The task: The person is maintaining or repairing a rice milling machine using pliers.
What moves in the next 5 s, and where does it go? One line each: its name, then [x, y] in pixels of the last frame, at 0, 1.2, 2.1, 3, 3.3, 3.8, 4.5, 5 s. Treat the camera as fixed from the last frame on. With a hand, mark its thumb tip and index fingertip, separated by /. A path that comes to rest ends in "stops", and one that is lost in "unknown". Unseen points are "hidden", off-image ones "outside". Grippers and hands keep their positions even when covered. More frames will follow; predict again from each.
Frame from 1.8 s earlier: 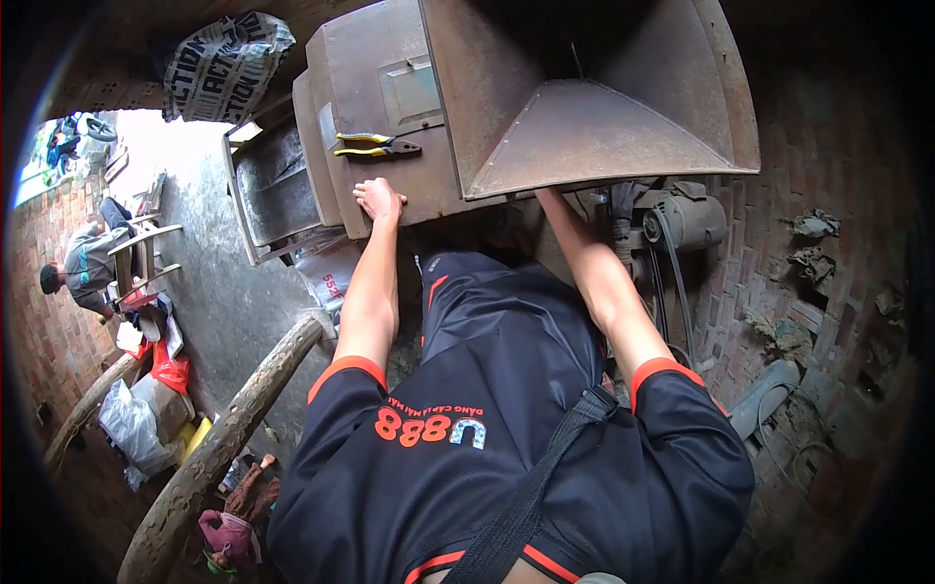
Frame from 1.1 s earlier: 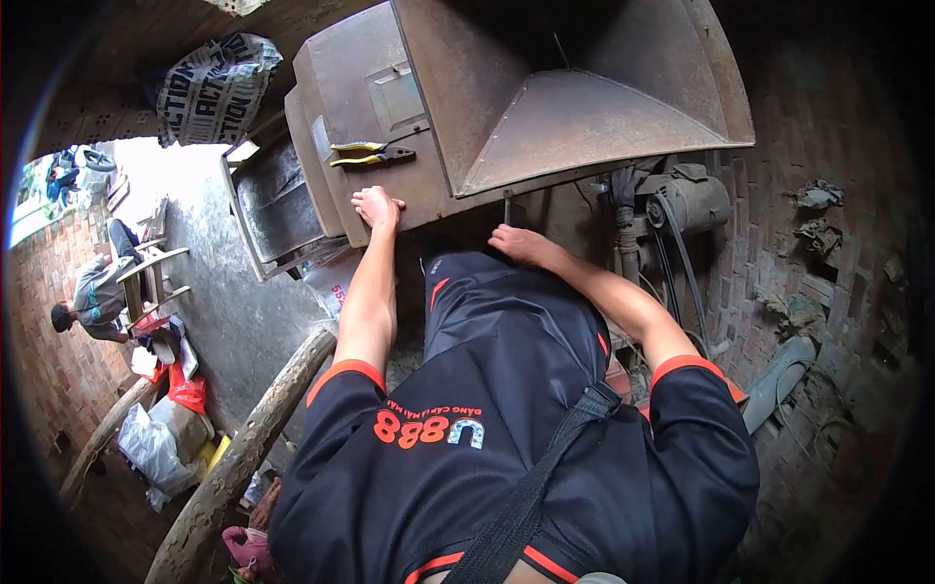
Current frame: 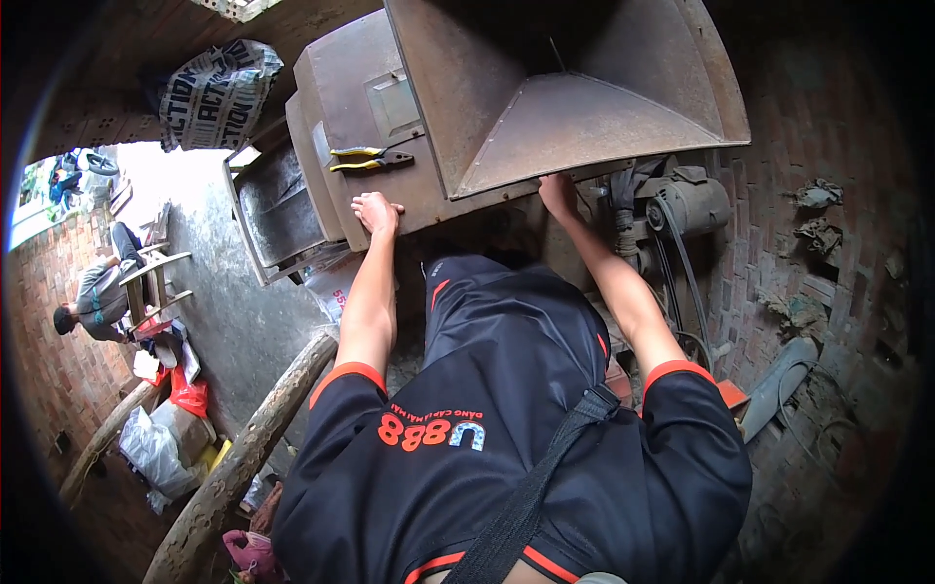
right hand: [540, 178]/[542, 177] [505, 195]/[511, 200] [506, 198]/[508, 196] [503, 196]/[506, 193] stops

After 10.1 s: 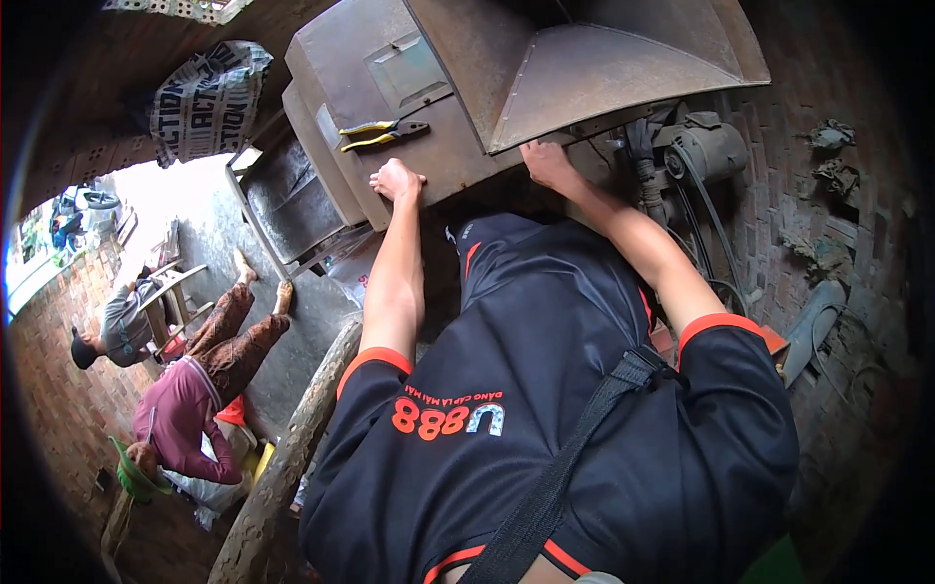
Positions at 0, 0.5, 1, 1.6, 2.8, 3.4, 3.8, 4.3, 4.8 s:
left hand: [419, 182]/[399, 174] [417, 185]/[397, 179] [417, 183]/[398, 177] [422, 181]/[398, 179] [407, 218]/[402, 210] [408, 219]/[402, 210] [407, 220]/[392, 223] stops
right hand: [530, 158]/[531, 152] [517, 160]/[526, 161] [498, 163]/[498, 162] [466, 184]/[468, 181] [514, 224]/[524, 227] [467, 180]/[468, 177] [471, 180]/[475, 183] [465, 181]/[466, 177] [467, 187]/[470, 180]

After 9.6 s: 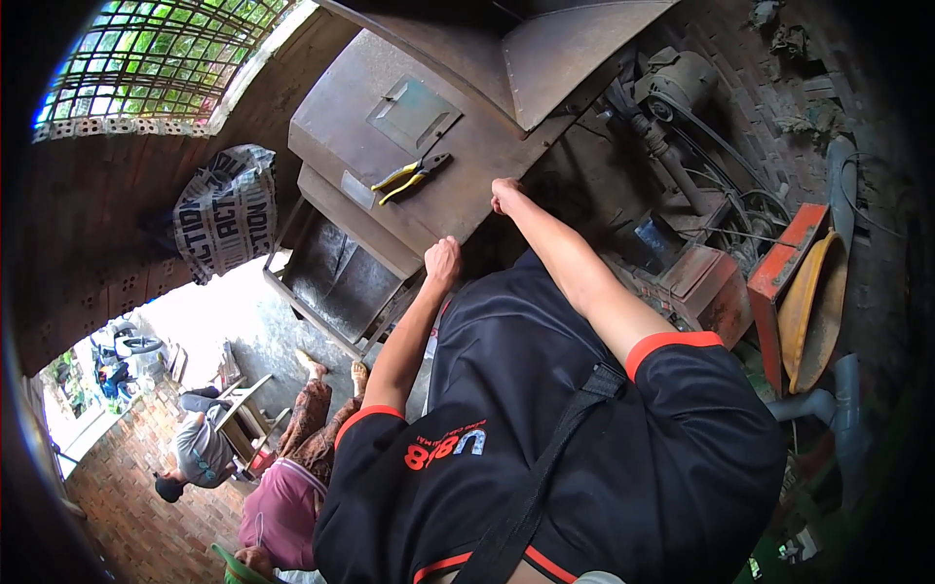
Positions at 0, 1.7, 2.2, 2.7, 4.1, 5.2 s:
left hand: [455, 246]/[450, 250] [432, 212]/[410, 224] [433, 204]/[415, 216] [438, 195]/[416, 208] [429, 203]/[409, 212] [429, 205]/[408, 216]
right hand: [499, 189]/[495, 196] [621, 198]/[626, 193] [532, 125]/[537, 117] [548, 131]/[551, 118] [473, 261]/[471, 264] [469, 263]/[474, 274]

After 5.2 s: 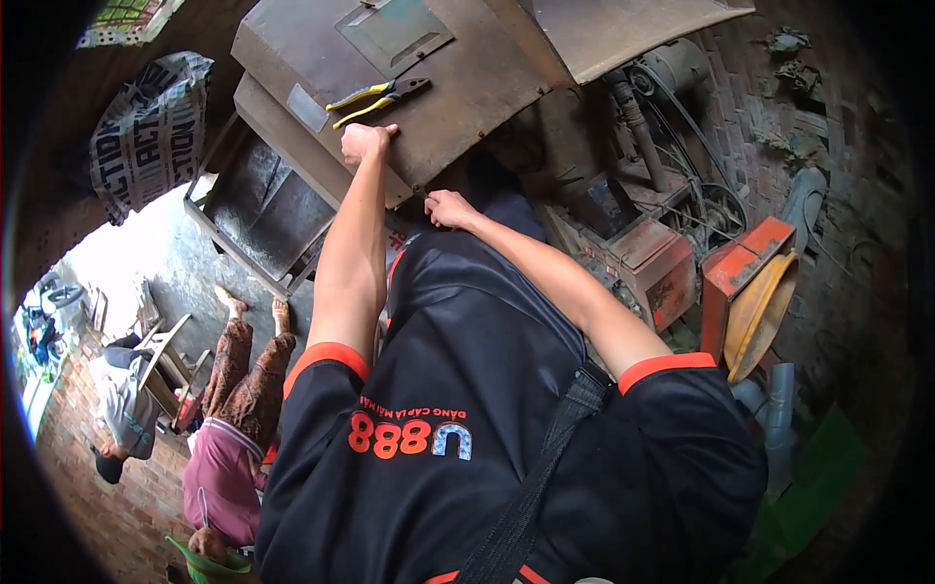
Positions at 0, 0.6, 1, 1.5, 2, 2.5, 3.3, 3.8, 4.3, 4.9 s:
dark metal wrench: [424, 196] [432, 180] [407, 162] [406, 184] [405, 206] [437, 170] [362, 173] [407, 208] [434, 183] [361, 173]
left hand: [393, 129]/[364, 137] [396, 120]/[368, 127] [393, 124]/[366, 131] [354, 173]/[360, 166] [412, 227]/[415, 229] [449, 156]/[458, 158] [351, 173]/[355, 170] [402, 219]/[407, 223] [440, 198]/[442, 202] [365, 191]/[350, 170]
right hand: [427, 201]/[430, 213] [435, 184]/[453, 185] [404, 149]/[406, 135] [356, 180]/[360, 170] [408, 219]/[412, 207] [458, 160]/[458, 162] [362, 178]/[364, 169] [425, 208]/[432, 194] [447, 184]/[452, 184] [366, 173]/[366, 162]

